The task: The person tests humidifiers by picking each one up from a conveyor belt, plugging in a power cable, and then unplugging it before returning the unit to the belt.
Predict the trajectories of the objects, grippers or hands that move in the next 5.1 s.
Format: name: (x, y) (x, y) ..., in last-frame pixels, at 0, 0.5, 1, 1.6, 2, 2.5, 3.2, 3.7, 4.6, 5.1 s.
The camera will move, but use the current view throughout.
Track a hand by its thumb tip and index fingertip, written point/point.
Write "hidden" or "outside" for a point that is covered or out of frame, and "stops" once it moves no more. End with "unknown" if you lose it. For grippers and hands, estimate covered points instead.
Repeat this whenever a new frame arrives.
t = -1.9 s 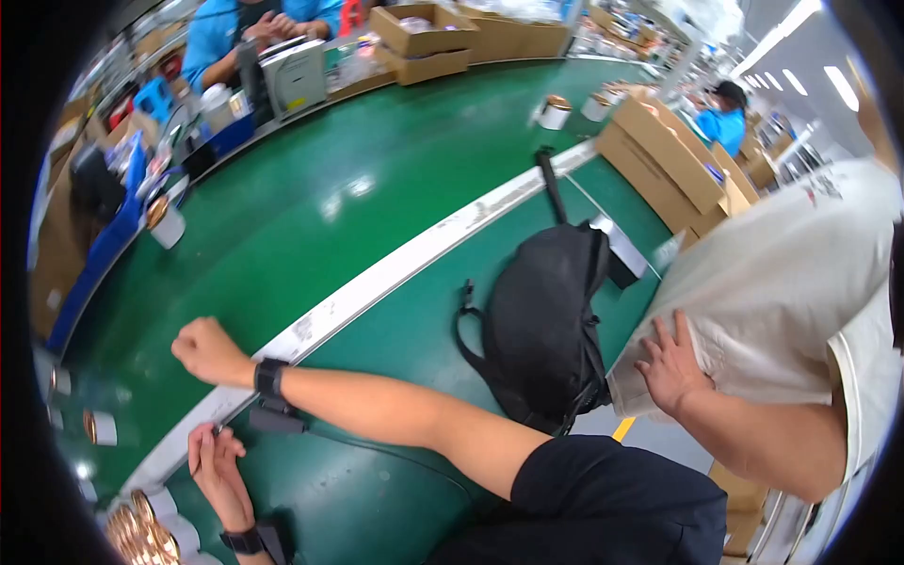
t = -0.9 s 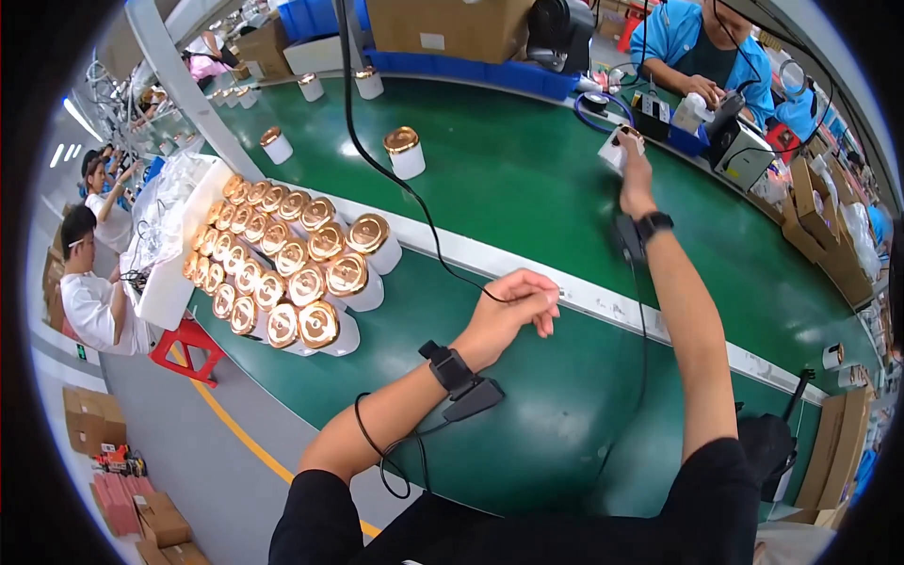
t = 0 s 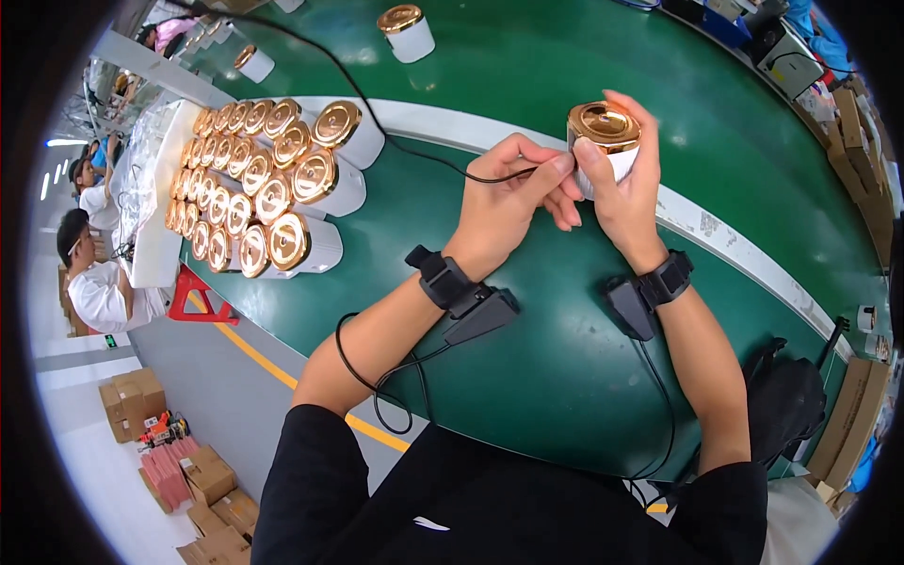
black power cable: (379, 127) (401, 135) (407, 151) (404, 154) (400, 154) (404, 128) (382, 138) (388, 143) (449, 152) (482, 158)
white humidifier with gold lid: (603, 144) (599, 152) (597, 150) (599, 151) (596, 143) (686, 140) (735, 169) stops
white humidifier with gold lid: (405, 32) (405, 32) (405, 32) (405, 32) (405, 32) (405, 32) (525, 112) (531, 130) (567, 131) (567, 126)
left hand: (562, 162)/(561, 166) (538, 136)/(548, 181) (560, 148)/(536, 195) (554, 145)/(546, 204) (555, 145)/(550, 198) (513, 123)/(520, 166) (503, 126)/(521, 165) (526, 136)/(537, 180) (497, 137)/(532, 165) (513, 133)/(516, 168)
right hand: (581, 141)/(613, 99) (595, 136)/(613, 97) (589, 131)/(610, 97) (591, 135)/(611, 97) (575, 134)/(597, 90) (668, 112)/(704, 112) (522, 106)/(542, 83) (538, 104)/(552, 87) (501, 140)/(543, 93) (553, 129)/(580, 92)

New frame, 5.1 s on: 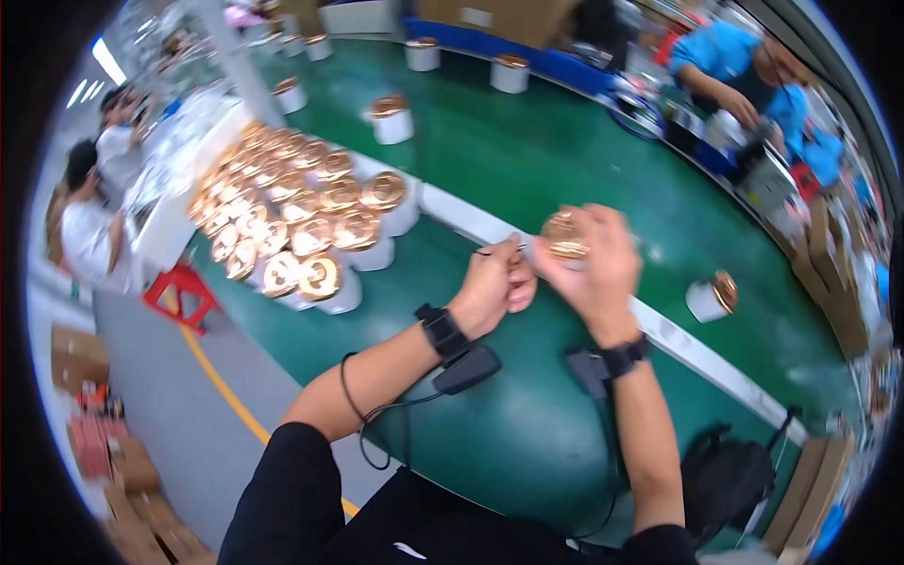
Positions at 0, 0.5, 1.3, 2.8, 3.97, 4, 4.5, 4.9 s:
black power cable: (487, 251) (465, 179) (415, 214) (487, 244) (451, 203) (446, 207) (416, 223) (426, 246)
white humidifier with gold lid: (565, 240) (637, 269) (724, 310) stops
white humidifier with gold lid: (390, 119) (390, 119) (547, 212) (543, 260) (690, 284) stops
white humidifier with gold lid: (510, 73) (510, 73) (510, 73) hidden (600, 109) (596, 111) (560, 232) (545, 238)
left hand: (516, 235)/(513, 264) (511, 220)/(517, 254) (497, 226)/(503, 260) (532, 250)/(541, 283) (539, 243)/(535, 271) (540, 241)/(536, 269) (535, 239)/(538, 275) (538, 252)/(535, 292)
right hand: (550, 238)/(577, 213) (641, 201)/(662, 204) (572, 189)/(557, 187) (564, 231)/(563, 215) (585, 106)/(610, 106) (583, 104)/(603, 103) (576, 224)/(581, 199) (558, 235)/(570, 204)

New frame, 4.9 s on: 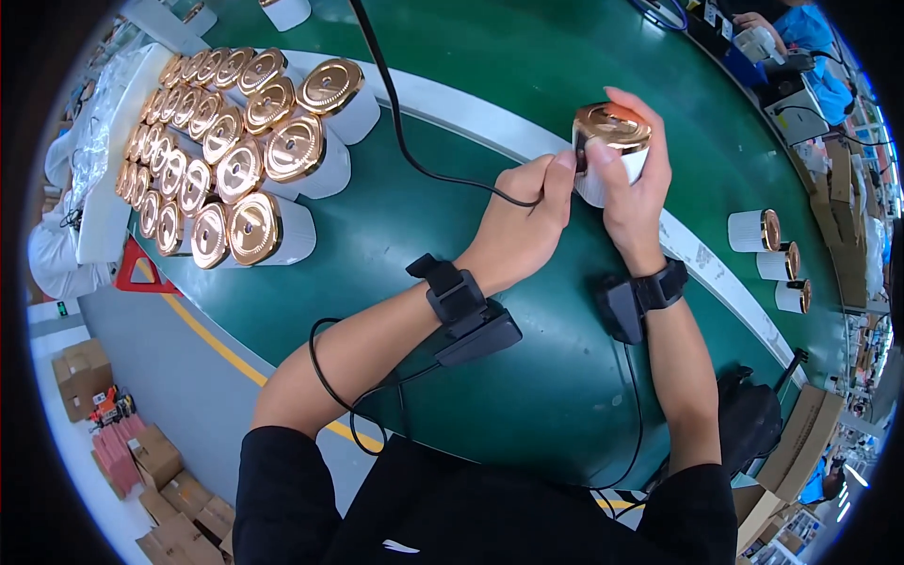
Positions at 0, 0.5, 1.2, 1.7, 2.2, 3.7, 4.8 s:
black power cable: (404, 153) (395, 155) (433, 88) (474, 104) (414, 101) (426, 95) (463, 68)
white humidifier with gold lid: (609, 148) (596, 160) (737, 159) (740, 141) (740, 141) (740, 141) hidden
white humidifier with gold lid: outside outside outside outside (570, 60) (608, 171) (777, 240)
left hand: (567, 156)/(559, 209) (564, 142)/(562, 199) (538, 124)/(540, 179) (564, 131)/(565, 175) (520, 128)/(531, 169) (569, 137)/(565, 195) (571, 121)/(568, 161)
right hand: (599, 135)/(609, 94) (578, 130)/(605, 99) (723, 140)/(740, 141) outside (618, 49)/(580, 43) (604, 106)/(580, 101) (727, 189)/(746, 160)

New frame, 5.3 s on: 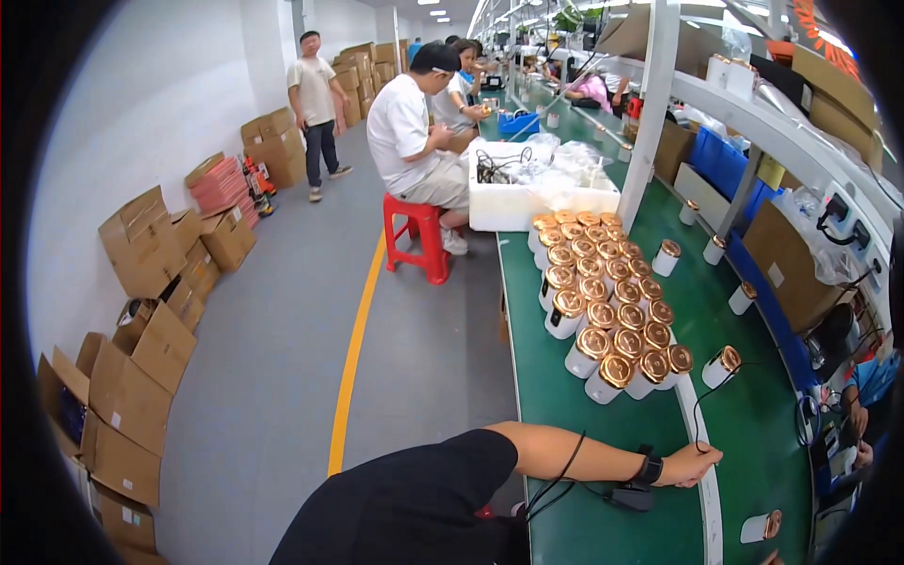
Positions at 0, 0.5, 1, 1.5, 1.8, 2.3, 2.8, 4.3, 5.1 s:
black power cable: (702, 397) (704, 377) (706, 354) (712, 341) (694, 350) (698, 374) (693, 399) (675, 420) (676, 411)
white humidifier with gold lid: (720, 367) (720, 367) (720, 367) (720, 367) (734, 409) (735, 458) (731, 475) outside outside
left hand: (722, 452)/(703, 470) (728, 468)/(712, 484) (720, 460)/(698, 475) (710, 444)/(690, 463) (705, 422)/(693, 442) (713, 449)/(700, 466) (715, 470)/(700, 490) (700, 434)/(694, 453) (698, 437)/(694, 457)

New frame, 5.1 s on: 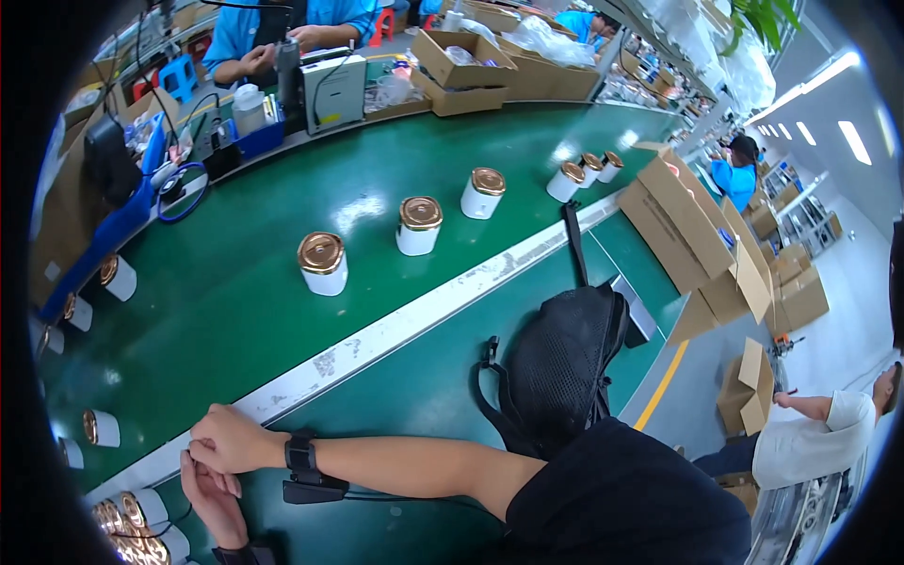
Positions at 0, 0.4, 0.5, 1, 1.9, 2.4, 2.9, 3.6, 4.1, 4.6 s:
black power cable: (177, 520) hidden hidden hidden (160, 483) (173, 502) (175, 502) hidden hidden hidden
left hand: (184, 457)/(204, 450) (177, 453)/(186, 435) (176, 449)/(188, 430) (173, 455)/(189, 437) (174, 445)/(166, 418) (174, 444)/(191, 436) (175, 445)/(198, 449) (171, 449)/(188, 440) (174, 450)/(181, 429) (174, 449)/(195, 445)

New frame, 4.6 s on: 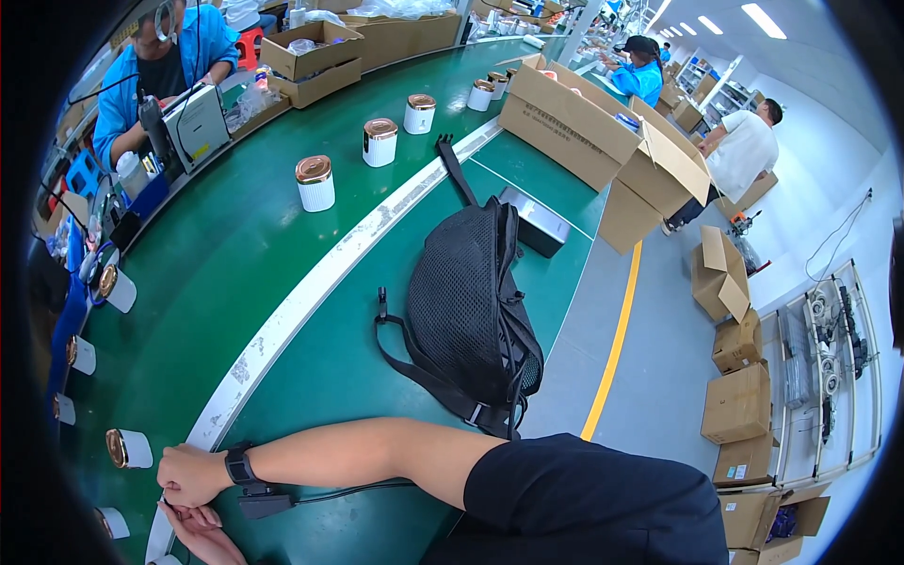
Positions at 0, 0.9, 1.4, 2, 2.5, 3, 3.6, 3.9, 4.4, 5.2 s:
black power cable: hidden hidden (193, 520) outside (150, 546) (153, 534) (165, 533) (158, 537) (156, 541) (169, 540)
white humidifier with gold lid: (116, 288) (116, 288) (116, 288) (116, 288) (153, 279) (170, 472) (167, 496) (161, 504) (201, 320) (173, 383)
white humidifier with gold lid: (129, 449) (129, 449) (129, 449) (129, 449) (129, 449) (129, 449) (129, 449) (129, 449) (129, 449) (165, 479)
left hand: (164, 506)/(179, 496) (168, 494)/(195, 498) (162, 481)/(191, 488) (164, 495)/(192, 502) (171, 495)/(196, 506) (172, 488)/(206, 501) (174, 486)/(204, 500) (173, 484)/(199, 501) (161, 484)/(189, 500) (177, 481)/(207, 496)

